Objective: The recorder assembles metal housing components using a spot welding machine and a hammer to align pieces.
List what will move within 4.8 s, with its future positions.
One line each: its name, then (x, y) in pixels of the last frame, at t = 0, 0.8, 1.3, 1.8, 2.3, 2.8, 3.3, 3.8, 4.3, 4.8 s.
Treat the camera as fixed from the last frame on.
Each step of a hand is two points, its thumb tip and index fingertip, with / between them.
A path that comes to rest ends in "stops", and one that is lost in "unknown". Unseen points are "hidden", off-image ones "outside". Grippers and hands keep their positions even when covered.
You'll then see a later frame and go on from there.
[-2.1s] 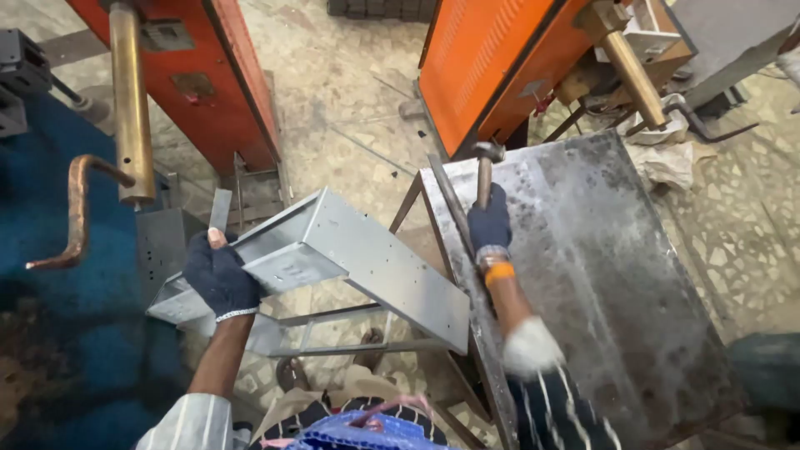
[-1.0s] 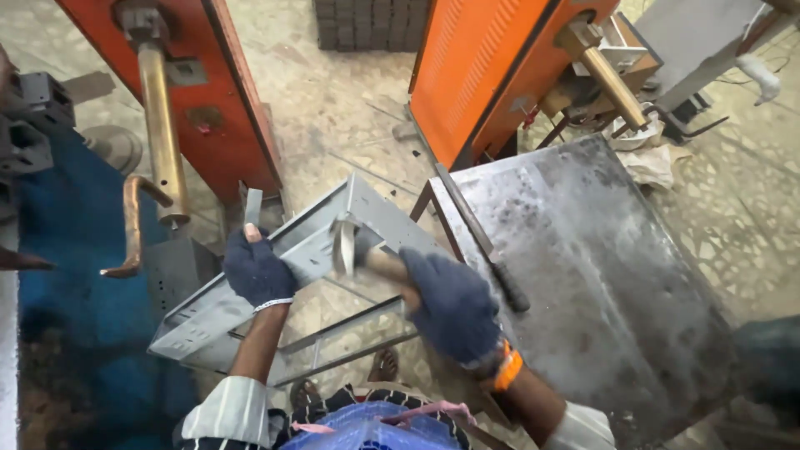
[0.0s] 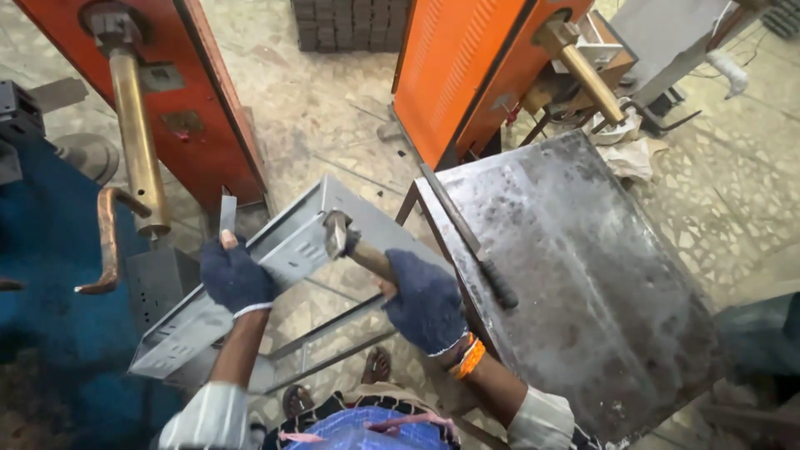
hammer: (366, 256) (390, 228) (388, 244) (439, 221) (473, 223) stops
grey metal housing frame: (306, 281) (302, 277) (303, 286) (311, 284) (317, 290) (289, 360) (238, 351) (217, 336) (217, 307) (229, 302)
small flat metal strip: (228, 214) (230, 218) (237, 218) (230, 224) (215, 240) (87, 344) (65, 302) (62, 267) (55, 274) (68, 279)
left hand: (225, 231)/(239, 245) (228, 233)/(243, 247) (235, 236)/(248, 248) (229, 242)/(241, 253) (212, 260)/(230, 275) (101, 357)/(120, 348) (81, 323)/(84, 303) (118, 308)/(84, 275) (95, 305)/(75, 283) (115, 307)/(88, 285)
right hand: (384, 285)/(388, 260) (394, 260)/(388, 266) (394, 269)/(397, 280) (443, 225)/(443, 229) (392, 236)/(385, 239) (242, 341)/(229, 337) (217, 303)/(211, 303) (218, 284)/(227, 280) (190, 259)/(219, 257) (183, 254)/(226, 254)

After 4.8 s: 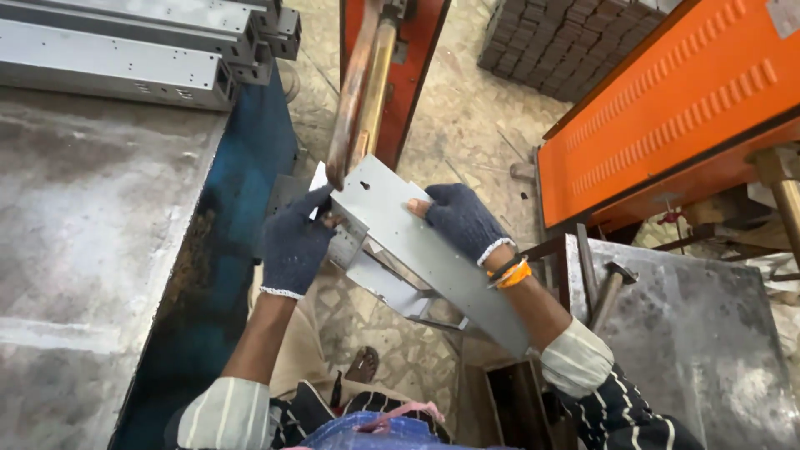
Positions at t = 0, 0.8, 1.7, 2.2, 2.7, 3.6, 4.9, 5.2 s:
grey metal housing frame: (419, 260) (415, 259) (414, 261) (407, 278) (388, 316) (370, 342) (337, 276) (346, 273)
small flat metal strip: (319, 177) (322, 177) (306, 178) (314, 184) (293, 191) (254, 205) (429, 237) (371, 217)
left hand: (334, 217)/(329, 190) (342, 221)/(330, 196) (326, 216)/(320, 193) (329, 211)/(325, 195) (291, 229)/(299, 219) (258, 218)/(269, 238) (419, 255)/(407, 258) (319, 214)/(318, 218)
right hand: (409, 202)/(429, 217) (412, 205)/(421, 209) (408, 211)/(419, 214) (404, 217)/(424, 234) (386, 249)/(401, 266) (455, 325)/(447, 328) (373, 285)/(383, 280) (383, 281)/(405, 294)

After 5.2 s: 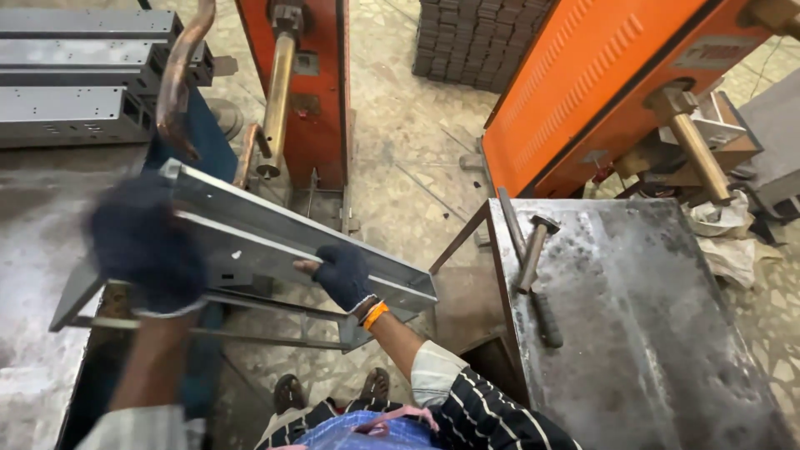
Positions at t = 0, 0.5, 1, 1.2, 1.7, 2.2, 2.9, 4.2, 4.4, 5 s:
grey metal housing frame: (256, 262) (287, 285) (218, 341) (195, 348) (179, 309) (174, 287) (178, 269) (182, 264) stops
small flat metal strip: (269, 206) (196, 199) (240, 234) (222, 235) (179, 201) (149, 167) (173, 175) (255, 165) hidden hidden
left hand: (174, 193)/(176, 198) (186, 203)/(198, 212) (239, 244)/(247, 263) (218, 246)/(222, 267) (167, 216)/(181, 230) (149, 179)/(147, 193) (156, 187)/(163, 199) (189, 186)/(182, 169) (191, 187)/(185, 170) (195, 187)/(193, 171)
right hand: (294, 264)/(324, 275) (328, 276)/(356, 286) (317, 303)/(322, 278) (300, 293)/(299, 264) (239, 260)/(274, 197) (210, 242)/(243, 166) (220, 239)/(250, 163) (279, 188)/(262, 156) (260, 169)/(249, 153) (224, 211)/(248, 153)

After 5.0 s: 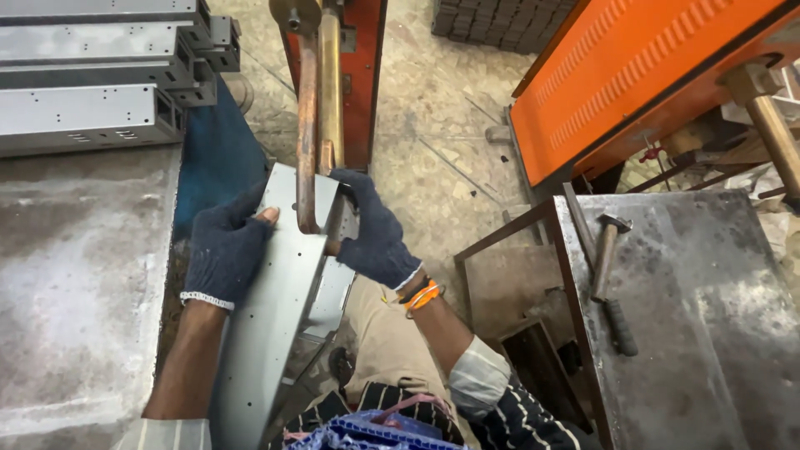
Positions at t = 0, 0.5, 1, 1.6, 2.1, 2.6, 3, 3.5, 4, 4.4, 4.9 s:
grey metal housing frame: (278, 302) (275, 307) (270, 320) (273, 318) (270, 315) (267, 310) (268, 314) (270, 321) (263, 322) stops
left hand: (273, 212)/(265, 191) (273, 212)/(258, 192) (271, 222)/(261, 203) (270, 225)/(258, 209) (267, 223)/(255, 206) (263, 229)/(255, 215) (266, 237)/(259, 223) (268, 239)/(255, 223) (267, 239)/(256, 227) (267, 237)/(254, 223) (266, 234)/(257, 220)
right hand: (313, 241)/(336, 174) (303, 227)/(335, 176) (322, 253)/(327, 188) (327, 251)/(333, 189) (319, 247)/(330, 188) (321, 258)/(331, 195) (336, 221)/(325, 200) (333, 216)/(326, 202) (307, 275)/(328, 200) (301, 247)/(330, 200) (302, 249)/(330, 200)

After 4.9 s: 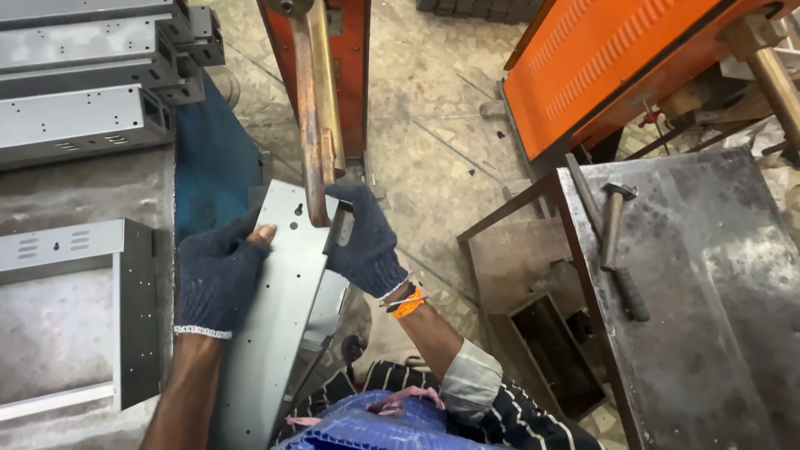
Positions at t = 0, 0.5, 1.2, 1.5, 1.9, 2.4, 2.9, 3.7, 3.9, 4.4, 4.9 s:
grey metal housing frame: (272, 315) (271, 313) (273, 300) (269, 300) (240, 301) (218, 289) (252, 306) (345, 399) (363, 375) (479, 301) (648, 326)
small flat metal strip: hidden hidden hidden hidden hidden hidden hidden (459, 317) (484, 302) (532, 211) (595, 189)
left hand: (268, 229)/(256, 215) (268, 232)/(257, 219) (272, 200)/(264, 185) (268, 209)/(259, 192) (263, 205)/(252, 191) (259, 198)/(253, 185) (267, 210)/(266, 212) (441, 326)/(437, 313) (483, 315)/(462, 316) (541, 225)/(522, 207) (530, 127)/(527, 129)
right hand: (306, 242)/(330, 190) (303, 244)/(329, 193) (302, 219)/(335, 169) (318, 240)/(335, 180) (343, 267)/(341, 194) (349, 278)/(336, 201) (354, 237)/(350, 205) (487, 317)/(477, 307) (500, 387)/(496, 328) (519, 351)/(544, 347) (646, 266)/(671, 262)

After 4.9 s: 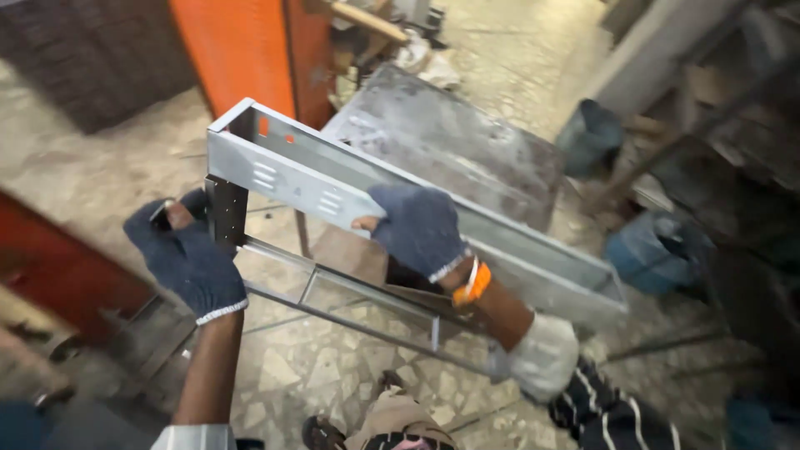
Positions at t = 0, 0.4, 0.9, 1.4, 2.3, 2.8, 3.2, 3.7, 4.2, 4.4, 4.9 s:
grey metal housing frame: (400, 256) (468, 151) (482, 97) (495, 87) (432, 104) stops
small flat metal strip: (286, 197) (314, 155) (329, 149) (364, 147) (285, 240) outside hidden hidden hidden hidden hidden
left hand: (172, 209)/(176, 210) (314, 163)/(318, 170) (341, 150)/(341, 156) (374, 148)/(373, 162) (298, 222)/(300, 226) (137, 432)/(175, 428) outside outside outside (211, 391)/(217, 407) (263, 345)/(276, 360)
right hand: (354, 225)/(369, 205) (402, 126)/(421, 118) (438, 84)/(445, 63) (454, 85)/(467, 69) (304, 192)/(308, 191) (195, 394)/(189, 397) outside outside outside/(175, 438) (206, 368)/(206, 388) (251, 318)/(228, 329)

